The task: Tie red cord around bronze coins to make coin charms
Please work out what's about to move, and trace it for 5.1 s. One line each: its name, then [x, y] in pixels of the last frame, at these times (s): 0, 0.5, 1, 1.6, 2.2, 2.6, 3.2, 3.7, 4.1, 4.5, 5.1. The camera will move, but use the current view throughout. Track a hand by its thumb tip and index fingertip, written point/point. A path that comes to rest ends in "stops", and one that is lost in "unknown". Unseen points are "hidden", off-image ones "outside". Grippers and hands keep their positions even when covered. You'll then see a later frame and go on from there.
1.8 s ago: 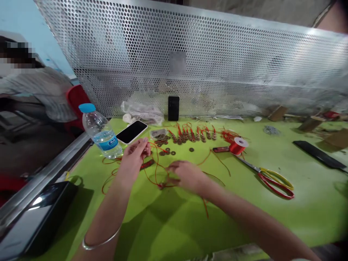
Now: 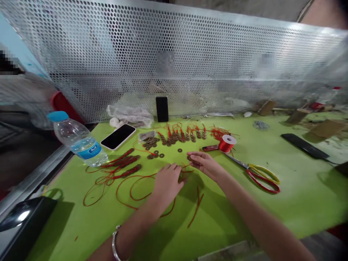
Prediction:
long red cord: [142, 181] [146, 177] [147, 175] [147, 176] [147, 175] [148, 174] [148, 175] [148, 175] [151, 174] [194, 167] [159, 175]
bronze coin: [189, 156] [192, 156] [191, 157] [190, 158] [191, 158] [191, 158] [191, 158] [185, 168] hidden hidden hidden
left hand: [183, 177]/[182, 176] [177, 168]/[178, 168] [177, 171]/[179, 171] [178, 172]/[180, 172] [179, 173]/[181, 174] [180, 174]/[182, 175] [178, 172]/[179, 173] [184, 173]/[182, 164] [184, 172]/[186, 171] [181, 171]/[184, 172] [135, 145]/[129, 145]
right hand: [190, 157]/[188, 155] [193, 155]/[190, 154] [192, 156]/[189, 155] [191, 158]/[188, 159] [193, 157]/[190, 157] [193, 156]/[190, 157] [192, 157]/[190, 158] [186, 169]/[185, 167] [196, 158]/[198, 157] [295, 146]/[305, 145] [195, 174]/[191, 168]

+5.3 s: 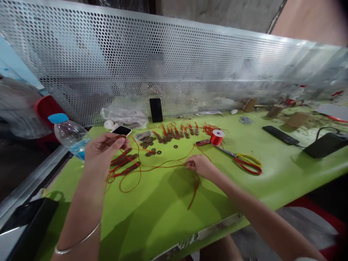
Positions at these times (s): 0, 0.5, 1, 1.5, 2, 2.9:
long red cord: [155, 167] [158, 167] [178, 157] [180, 161] [166, 158] [270, 165]
left hand: [126, 137]/[120, 139] [113, 132]/[105, 136] [123, 138]/[115, 137] [132, 142]/[127, 140] [163, 153]/[161, 155] [142, 148]/[139, 150]
right hand: [188, 167]/[184, 167] [204, 162]/[204, 164] [250, 157]/[250, 154] [246, 163]/[243, 160] [162, 156]/[161, 147] [341, 127]/[325, 132]

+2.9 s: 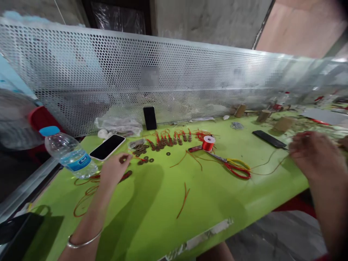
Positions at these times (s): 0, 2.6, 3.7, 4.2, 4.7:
long red cord: [256, 170] [186, 109] [185, 120] [194, 129] [187, 180]
bronze coin: [123, 159] [141, 173] stops
right hand: [309, 133]/[298, 138] outside [227, 103]/[228, 98] [252, 129]/[257, 127] [240, 166]/[239, 163]

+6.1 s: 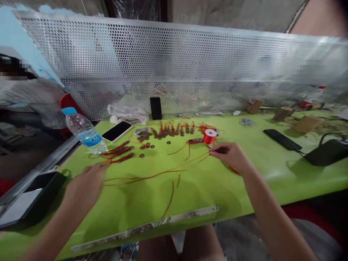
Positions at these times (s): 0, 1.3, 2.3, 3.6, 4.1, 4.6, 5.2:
long red cord: [160, 174] [146, 173] [130, 174] [134, 175] [130, 175] [127, 175] [134, 171]
right hand: [209, 154]/[209, 152] [189, 153]/[187, 149] [164, 142]/[164, 139] [160, 147]/[162, 145] [156, 148]/[157, 146] unknown

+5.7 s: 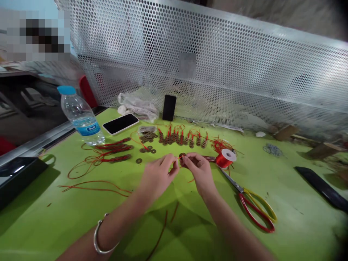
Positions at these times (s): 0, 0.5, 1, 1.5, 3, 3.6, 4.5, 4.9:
left hand: [174, 162]/[174, 166] [175, 165]/[177, 170] [176, 167]/[178, 171] [176, 163]/[176, 166] [179, 165]/[181, 166] stops

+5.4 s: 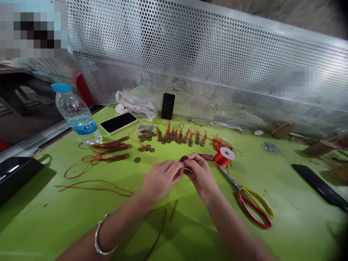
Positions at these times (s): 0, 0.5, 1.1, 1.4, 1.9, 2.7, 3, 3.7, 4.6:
bronze coin: [184, 159] [184, 158] [180, 155] [180, 154] [182, 157] [184, 164] [185, 163] [189, 164] hidden
left hand: [181, 167]/[182, 171] [180, 166]/[184, 164] [177, 161]/[181, 159] [179, 158]/[180, 159] [180, 158]/[180, 160] [183, 162]/[182, 165] [182, 161]/[183, 164] [181, 166]/[184, 168] [192, 173]/[188, 177]
right hand: [184, 160]/[187, 162] [183, 160]/[187, 161] [186, 157]/[182, 156] [182, 160]/[180, 155] [183, 161]/[182, 159] [188, 167]/[184, 166] [189, 165]/[185, 164] [192, 166]/[191, 167] [197, 171]/[198, 172]

